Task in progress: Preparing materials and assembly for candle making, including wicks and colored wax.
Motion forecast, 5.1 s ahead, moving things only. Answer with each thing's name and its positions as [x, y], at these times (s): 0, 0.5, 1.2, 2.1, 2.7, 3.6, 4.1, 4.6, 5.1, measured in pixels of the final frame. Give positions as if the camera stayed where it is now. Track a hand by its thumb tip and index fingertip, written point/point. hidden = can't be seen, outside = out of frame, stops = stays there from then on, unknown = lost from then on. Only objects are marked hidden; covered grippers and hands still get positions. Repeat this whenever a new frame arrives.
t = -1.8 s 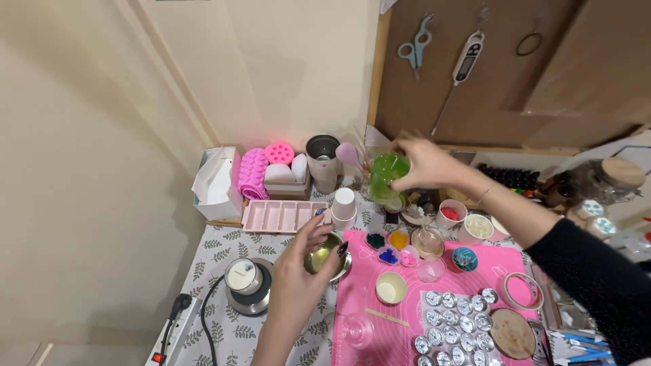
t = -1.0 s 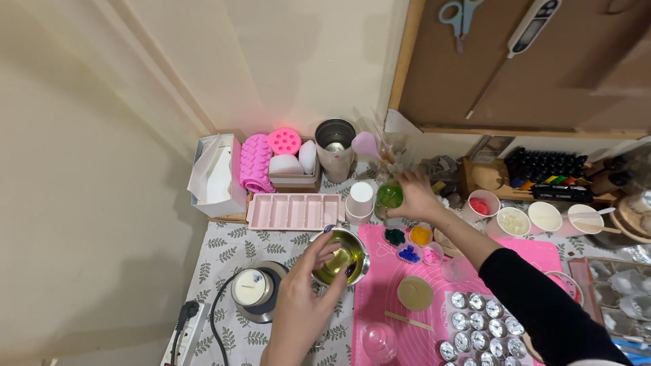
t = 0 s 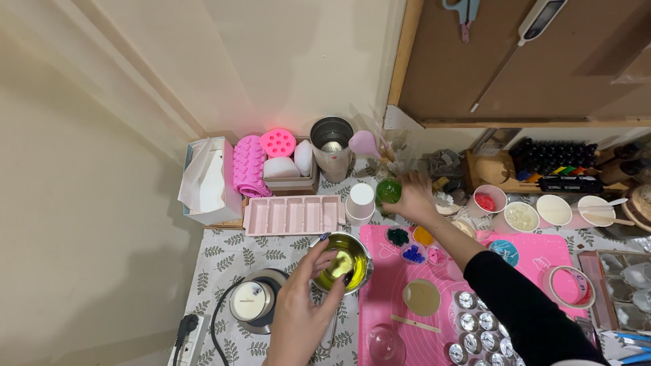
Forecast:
left hand: [340, 280]/[321, 240] [355, 305]/[335, 263] outside outside [238, 354]/[204, 335] [228, 322]/[242, 310] [219, 327]/[233, 308] [204, 352]/[213, 326] outside/[250, 339]
right hand: [385, 209]/[399, 182] [397, 235]/[405, 211] [488, 346]/outside outside [408, 336]/[405, 320] [398, 337]/[395, 324] [401, 341]/[399, 326] [410, 344]/[407, 332] [436, 336]/[432, 320]

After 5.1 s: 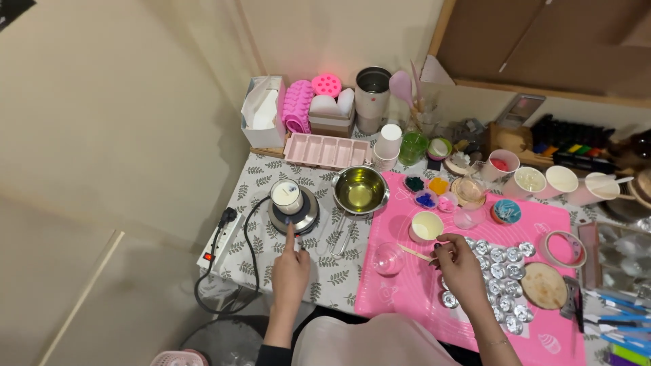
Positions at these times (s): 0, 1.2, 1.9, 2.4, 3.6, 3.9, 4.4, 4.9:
left hand: [302, 250]/[287, 221] [346, 273]/[341, 240] [398, 283]/[380, 245] [396, 279]/[378, 241] [386, 289]/[367, 248] [387, 295]/[367, 249] [369, 269]/[364, 254] [379, 247]/[381, 223]
right hand: [440, 248]/[439, 239] [486, 281]/[481, 273] [484, 283]/[478, 273] [483, 282]/[475, 279] [472, 283]/[467, 277] [473, 280]/[467, 279] [461, 273]/[455, 285] [475, 285]/[470, 282]

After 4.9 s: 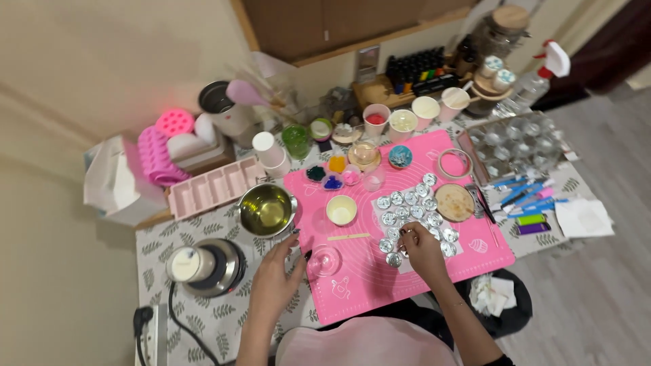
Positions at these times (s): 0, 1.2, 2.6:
left hand: [303, 259]/[295, 234] [255, 314]/[240, 298] [280, 250]/[262, 231]
right hand: [405, 233]/[401, 232] [300, 215]/[288, 189] [338, 210]/[337, 199]

